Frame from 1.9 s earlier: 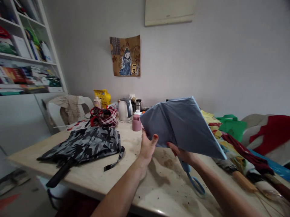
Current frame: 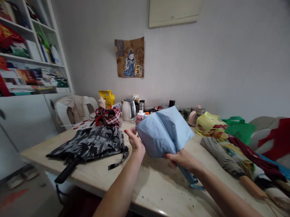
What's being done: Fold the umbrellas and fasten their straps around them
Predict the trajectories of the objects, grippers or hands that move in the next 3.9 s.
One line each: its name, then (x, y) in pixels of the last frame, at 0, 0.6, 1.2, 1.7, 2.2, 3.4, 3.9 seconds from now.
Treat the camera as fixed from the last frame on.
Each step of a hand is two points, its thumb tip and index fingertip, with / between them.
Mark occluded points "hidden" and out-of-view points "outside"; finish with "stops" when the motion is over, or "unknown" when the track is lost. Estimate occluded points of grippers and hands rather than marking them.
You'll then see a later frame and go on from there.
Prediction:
light blue folding umbrella: (164, 137) (164, 144) (154, 138) (154, 150) (153, 141) (183, 169) (184, 170)
left hand: (127, 129)/(135, 125) (151, 134)/(160, 131) (145, 127)/(145, 128) (139, 133)/(146, 131) (145, 130)/(147, 129) (185, 169)/(192, 170) (191, 179)/(189, 164)
right hand: (166, 156)/(174, 160) (166, 167)/(170, 170) (164, 161)/(167, 155) (169, 176)/(164, 174) (164, 167)/(163, 165) (184, 139)/(180, 128) (184, 135)/(187, 129)

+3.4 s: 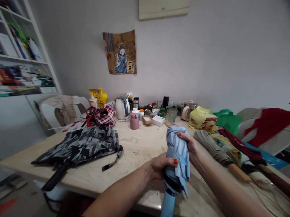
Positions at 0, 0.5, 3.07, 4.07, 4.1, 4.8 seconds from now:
light blue folding umbrella: (177, 164) (177, 164) (188, 176) (167, 152) (166, 152) (157, 142)
left hand: (178, 164)/(185, 163) (184, 173)/(183, 158) (176, 196)/(189, 183) (165, 161)/(171, 162) (165, 159)/(171, 160) (158, 144)/(160, 149)
right hand: (177, 134)/(174, 124) (177, 131)/(180, 124) (180, 159)/(168, 160) (169, 145)/(174, 148) (169, 145)/(174, 148) (170, 141)/(174, 146)

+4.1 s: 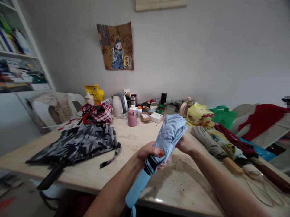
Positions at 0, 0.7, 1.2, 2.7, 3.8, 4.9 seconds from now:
light blue folding umbrella: (164, 148) (154, 139) (155, 140) (138, 129) (222, 131) (223, 129)
left hand: (162, 155)/(168, 156) (155, 140)/(157, 145) (159, 143)/(160, 144) (138, 130)/(141, 126) (165, 141)/(162, 139) (59, 175)/(59, 168)
right hand: (166, 141)/(172, 144) (168, 137)/(171, 142) (166, 139)/(168, 143) (154, 169)/(152, 160) (241, 152)/(238, 150) (168, 139)/(168, 136)

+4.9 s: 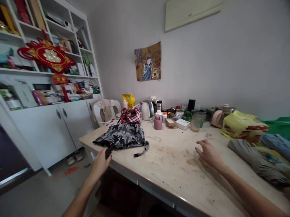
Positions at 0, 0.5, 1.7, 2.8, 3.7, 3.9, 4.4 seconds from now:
grey camouflage folding umbrella: (121, 137) (126, 152) (232, 146) (191, 158) (189, 161) stops
left hand: (110, 154)/(109, 149) (123, 107)/(117, 103) (146, 103)/(144, 103) (140, 113)/(136, 112) (162, 142)/(168, 142) (151, 144)/(156, 143) (125, 162)/(131, 139)
right hand: (196, 147)/(195, 143) (203, 145)/(200, 144) (279, 125)/(281, 127) outside (288, 167)/(269, 158) outside outside

